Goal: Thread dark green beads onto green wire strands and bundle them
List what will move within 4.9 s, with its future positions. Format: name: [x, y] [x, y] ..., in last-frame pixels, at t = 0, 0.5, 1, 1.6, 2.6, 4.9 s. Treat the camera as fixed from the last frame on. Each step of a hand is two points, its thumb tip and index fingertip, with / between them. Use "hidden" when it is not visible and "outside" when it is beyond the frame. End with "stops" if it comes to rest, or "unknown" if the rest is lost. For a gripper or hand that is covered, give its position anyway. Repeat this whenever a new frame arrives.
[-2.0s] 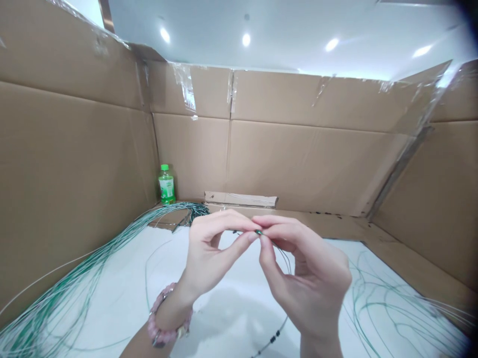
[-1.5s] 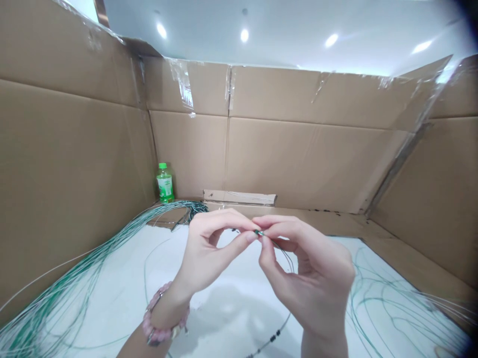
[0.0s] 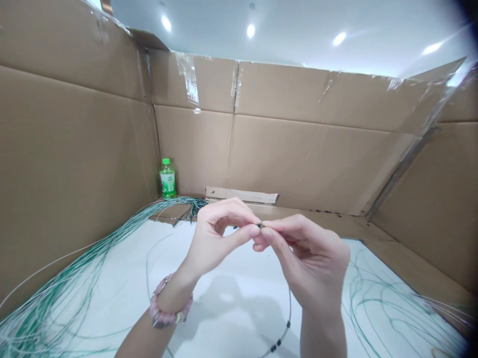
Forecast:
green and white wire strand with beads: [273, 348] [274, 351] [269, 348] [262, 344] [263, 343] outside
left hand: [261, 229]/[264, 227] [261, 229]/[264, 226] [256, 228]/[255, 225] [256, 225]/[254, 224] [249, 226]/[256, 230] [271, 213]/[272, 213]
right hand: [263, 233]/[262, 233] [261, 229]/[263, 233] [261, 232]/[262, 233] [266, 235]/[262, 240] [259, 233]/[257, 230] [299, 223]/[299, 231]

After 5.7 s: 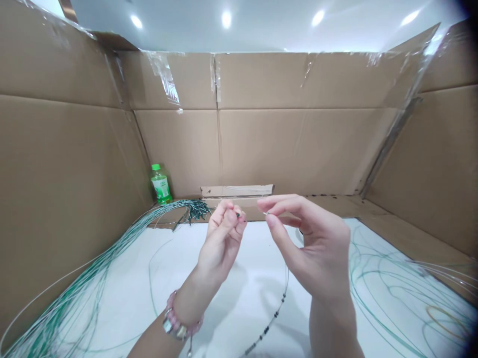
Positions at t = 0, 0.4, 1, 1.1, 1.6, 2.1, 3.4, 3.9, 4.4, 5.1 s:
green and white wire strand with beads: [261, 336] [262, 337] [260, 336] [259, 336] [248, 338] [245, 340] [237, 338] [237, 337] [236, 334] [240, 339]
left hand: [235, 209]/[232, 207] [241, 211]/[234, 212] [241, 213]/[232, 211] [240, 212]/[230, 211] [227, 216]/[224, 213] [236, 212]/[228, 215] [237, 218]/[224, 213] [236, 217]/[223, 215] [238, 217]/[226, 214] [241, 218]/[228, 218]
right hand: [268, 220]/[268, 222] [253, 223]/[250, 230] [255, 222]/[249, 229] [253, 222]/[248, 230] [242, 226]/[239, 231] [245, 223]/[241, 229] [248, 221]/[244, 224] [252, 220]/[246, 227] [251, 219]/[243, 227] [243, 221]/[238, 225]

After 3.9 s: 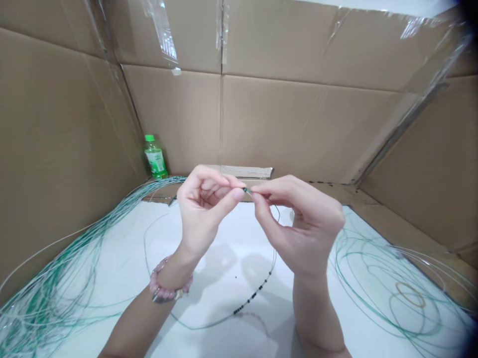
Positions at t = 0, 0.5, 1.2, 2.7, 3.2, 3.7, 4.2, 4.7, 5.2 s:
green and white wire strand with beads: [240, 308] [239, 305] [242, 309] outside [339, 331] [286, 348] [246, 328] outside outside
dark green bead: [245, 189] [246, 189] [245, 190] [380, 270] [341, 236] hidden hidden hidden hidden
dark green bead: hidden hidden hidden hidden hidden hidden [221, 231] [231, 251] [231, 253]
left hand: [242, 191]/[228, 187] [244, 192]/[232, 187] [246, 193]/[234, 192] [287, 232]/[286, 226] unknown
right hand: [260, 196]/[253, 201] [258, 194]/[250, 202] [249, 196]/[244, 199] [359, 201]/[364, 207] [321, 183]/[319, 189] [285, 185]/[283, 192] [235, 244]/[233, 247] [234, 255]/[233, 259] [234, 257]/[233, 260]

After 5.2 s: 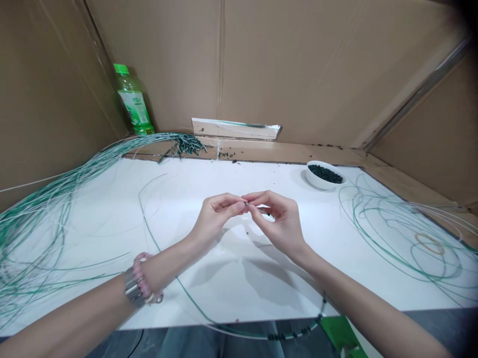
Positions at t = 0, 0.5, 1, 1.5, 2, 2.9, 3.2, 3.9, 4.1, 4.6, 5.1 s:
green and white wire strand with beads: [272, 337] [270, 339] [269, 340] [269, 342] [268, 344] [266, 344] [266, 343] [263, 351] [260, 351] [279, 350] [272, 301]
dark green bead: [246, 204] [247, 204] [247, 204] [245, 203] [245, 202] [244, 204] [245, 205] [244, 204] [244, 204] [226, 173] hidden
left hand: [248, 203]/[247, 205] [247, 205]/[247, 206] [249, 205]/[248, 207] [246, 203]/[246, 207] [246, 204]/[247, 206] [246, 203]/[245, 208] [245, 204]/[245, 209] [246, 202]/[243, 207] [245, 202]/[244, 207] [227, 170]/[226, 175] [232, 154]/[227, 149]
right hand: [249, 207]/[249, 211] [250, 209]/[250, 212] [250, 209]/[248, 212] [247, 207]/[246, 211] [246, 205]/[246, 209] [249, 206]/[246, 211] [251, 207]/[247, 213] [249, 207]/[246, 212] [248, 207]/[246, 212] [286, 169]/[285, 175] [340, 155]/[329, 161]

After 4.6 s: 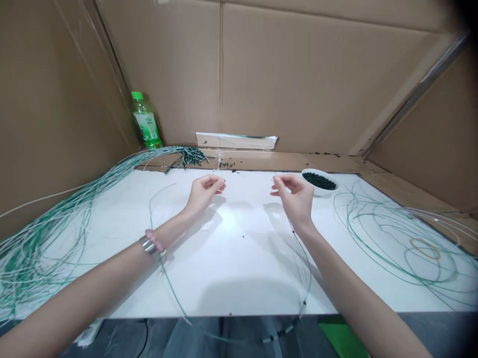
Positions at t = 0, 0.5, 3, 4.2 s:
green and white wire strand with beads: [267, 339] [265, 298] [300, 301] [305, 288]
left hand: [225, 178]/[224, 183] [232, 164]/[228, 159] unknown
right hand: [276, 177]/[276, 182] [325, 164]/[317, 169] [326, 165]/[317, 167] [253, 214]/[250, 216]

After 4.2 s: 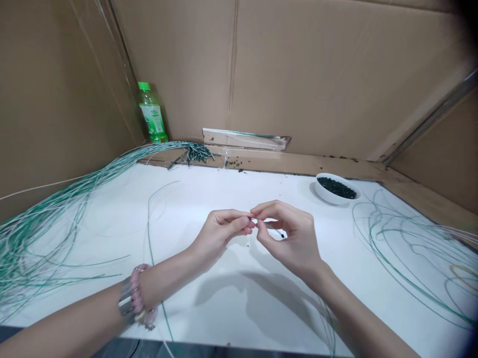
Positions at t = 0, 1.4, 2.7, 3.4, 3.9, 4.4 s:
green and white wire strand with beads: [329, 333] [324, 335] [322, 333] [320, 333] [320, 334] [318, 352]
right hand: [261, 223]/[257, 226] [257, 224]/[254, 229] [256, 221]/[249, 225] [257, 221]/[252, 228] [254, 221]/[255, 225] [254, 220]/[250, 213]

